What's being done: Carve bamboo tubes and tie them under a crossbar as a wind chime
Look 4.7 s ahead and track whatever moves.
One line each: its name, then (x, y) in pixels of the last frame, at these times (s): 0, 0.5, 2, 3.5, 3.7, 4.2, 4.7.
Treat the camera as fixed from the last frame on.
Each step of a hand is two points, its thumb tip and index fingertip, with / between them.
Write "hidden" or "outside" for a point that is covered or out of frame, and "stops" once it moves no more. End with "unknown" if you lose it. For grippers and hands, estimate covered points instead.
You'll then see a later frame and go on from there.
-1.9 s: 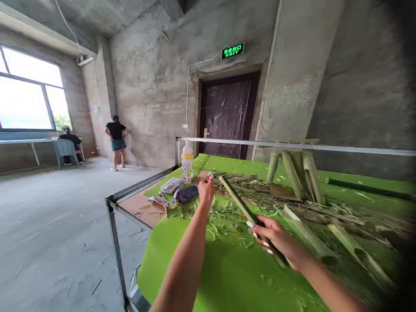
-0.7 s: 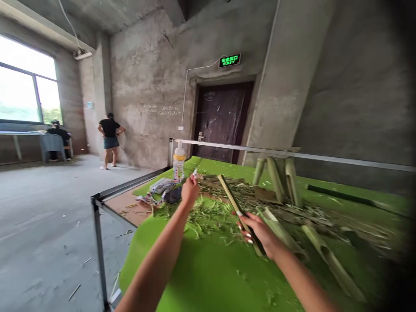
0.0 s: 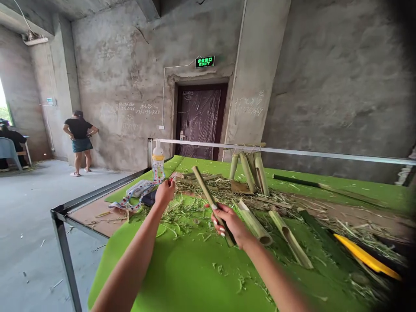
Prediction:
red utility knife: (172, 179) (193, 185) (201, 197) (189, 201) (193, 196) (193, 196) (212, 204)
thin green bamboo tube: (213, 205) (215, 207) (219, 202) (224, 210) (220, 210) (229, 215) (229, 215)
small bamboo ring offcut: hidden (211, 225) (211, 225) hidden hidden (213, 223) (220, 228)
left hand: (175, 181)/(175, 188) (193, 186)/(192, 191) (204, 199)/(202, 200) (191, 203)/(191, 199) (195, 195)/(193, 196) (197, 190)/(189, 200) (216, 197)/(209, 205)
right hand: (212, 211)/(207, 209) (209, 211)/(209, 212) (217, 201)/(217, 207) (230, 222)/(223, 208) (221, 219)/(216, 208) (212, 221)/(211, 226) (220, 229)/(225, 238)

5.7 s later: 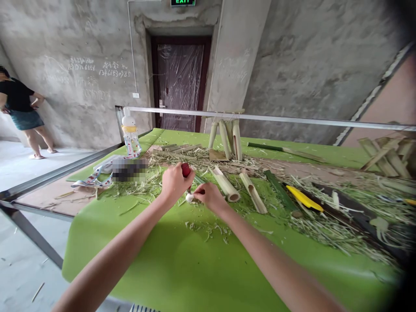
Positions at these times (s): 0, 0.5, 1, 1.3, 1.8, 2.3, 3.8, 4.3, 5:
red utility knife: (187, 175) (183, 178) (188, 177) (185, 175) (164, 157) (168, 181) (168, 176) (168, 176) (164, 174)
small bamboo ring offcut: (189, 198) (187, 201) (187, 201) (187, 201) (187, 201) (187, 201) (183, 190) (186, 190) (187, 194)
left hand: (191, 170)/(185, 178) (186, 169)/(180, 178) (192, 175)/(184, 182) (190, 174)/(183, 178) (172, 125)/(169, 147) (178, 159)/(173, 172) (164, 158)/(160, 161) (160, 156)/(156, 161) (153, 153)/(150, 158)
right hand: (192, 193)/(196, 199) (205, 188)/(205, 186) (205, 187)/(206, 187) (205, 188)/(206, 187) (206, 188)/(204, 184) (207, 188)/(206, 186) (192, 190)/(185, 198) (181, 195)/(183, 192) (185, 199)/(184, 202)

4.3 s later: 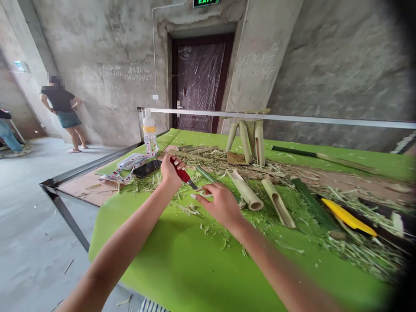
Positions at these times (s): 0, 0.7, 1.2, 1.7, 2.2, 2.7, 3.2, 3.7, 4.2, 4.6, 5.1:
red utility knife: (184, 176) (180, 174) (178, 173) (166, 181) (162, 180) (164, 179) (190, 161) (199, 152) (203, 152) (223, 168) (218, 171)
wide pale notched bamboo tube: (246, 191) (246, 191) (246, 191) (246, 191) (246, 191) (246, 191) (246, 191) (246, 191) (239, 167) (245, 155) (237, 160)
slim pale notched bamboo tube: (278, 203) (278, 203) (278, 203) (278, 203) (278, 203) (283, 199) (271, 173) (261, 185) (265, 189) (267, 192) (270, 195)
small bamboo ring offcut: (201, 192) (202, 195) (211, 192) hidden hidden hidden hidden hidden hidden hidden hidden
left hand: (176, 156)/(172, 160) (170, 152)/(167, 157) (180, 156)/(177, 160) (170, 180)/(164, 175) (168, 183)/(162, 178) (168, 182)/(159, 181) (191, 166)/(191, 153) (198, 157)/(200, 149) (202, 159)/(202, 148) (227, 172)/(230, 162) (222, 172)/(224, 170)
right hand: (196, 196)/(198, 193) (200, 200)/(198, 204) (219, 194)/(226, 195) (211, 188)/(214, 193) (228, 172)/(230, 168) (264, 192)/(267, 188) (252, 171)/(252, 167) (255, 172)/(258, 176) (239, 182)/(244, 173) (239, 173)/(246, 170) (235, 177)/(242, 170)

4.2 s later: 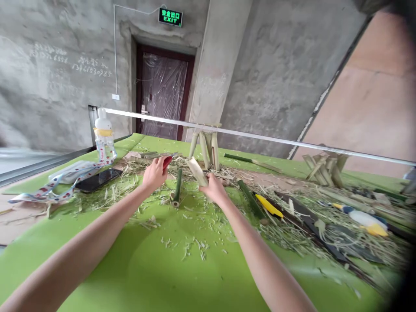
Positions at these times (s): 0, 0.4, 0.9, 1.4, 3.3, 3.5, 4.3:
red utility knife: (167, 161) (186, 176) (181, 179) (180, 180) (199, 176) (201, 173) (198, 177)
wide pale notched bamboo tube: (199, 175) (204, 164) (197, 168) (196, 170) (207, 175) (211, 175) hidden
left hand: (166, 167)/(166, 157) (189, 180)/(191, 170) (185, 181)/(187, 178) (182, 184)/(187, 179) (198, 180)/(199, 175) (198, 180)/(203, 168) (201, 182)/(204, 173)
right hand: (200, 188)/(204, 180) (200, 180)/(205, 177) (196, 185)/(202, 177) (196, 178)/(199, 177) (209, 174)/(207, 181) (214, 173)/(209, 178) unknown

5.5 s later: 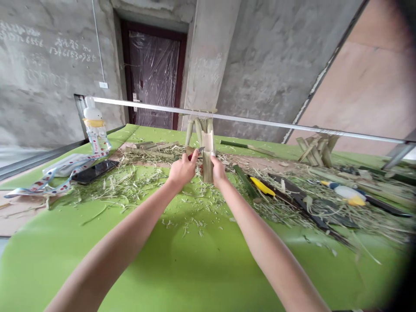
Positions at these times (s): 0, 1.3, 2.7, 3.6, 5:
red utility knife: (194, 153) (188, 161) (190, 157) stops
right hand: (210, 154)/(202, 161) (206, 157)/(207, 160) (201, 156)/(202, 164) (200, 158)/(200, 164) (216, 154)/(207, 157)

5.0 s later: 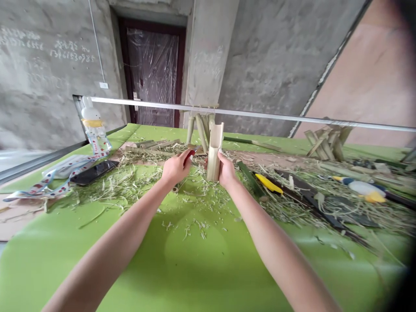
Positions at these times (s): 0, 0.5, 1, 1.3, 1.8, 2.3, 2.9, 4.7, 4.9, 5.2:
red utility knife: (190, 155) (198, 158) (198, 158) (196, 155) (181, 142) (158, 136) (192, 160) (201, 154) (198, 160) (192, 158)
wide pale notched bamboo tube: (214, 153) (216, 152) (215, 153) (214, 153) (202, 162) (202, 158) (210, 152) (216, 149) (218, 149) (215, 146)
left hand: (190, 157)/(190, 149) (197, 162)/(200, 151) (196, 160)/(199, 152) (192, 160)/(195, 149) (178, 150)/(178, 140) (159, 137)/(163, 139) (192, 156)/(196, 155) (199, 159)/(201, 148) (198, 162)/(201, 151) (196, 161)/(200, 155)
right hand: (218, 150)/(208, 153) (220, 151)/(209, 154) (216, 152)/(212, 155) (214, 151)/(211, 155) (203, 157)/(195, 164) (201, 159)/(196, 163) (211, 151)/(209, 155) (218, 151)/(215, 154) (217, 152)/(217, 153) (214, 155)/(216, 150)

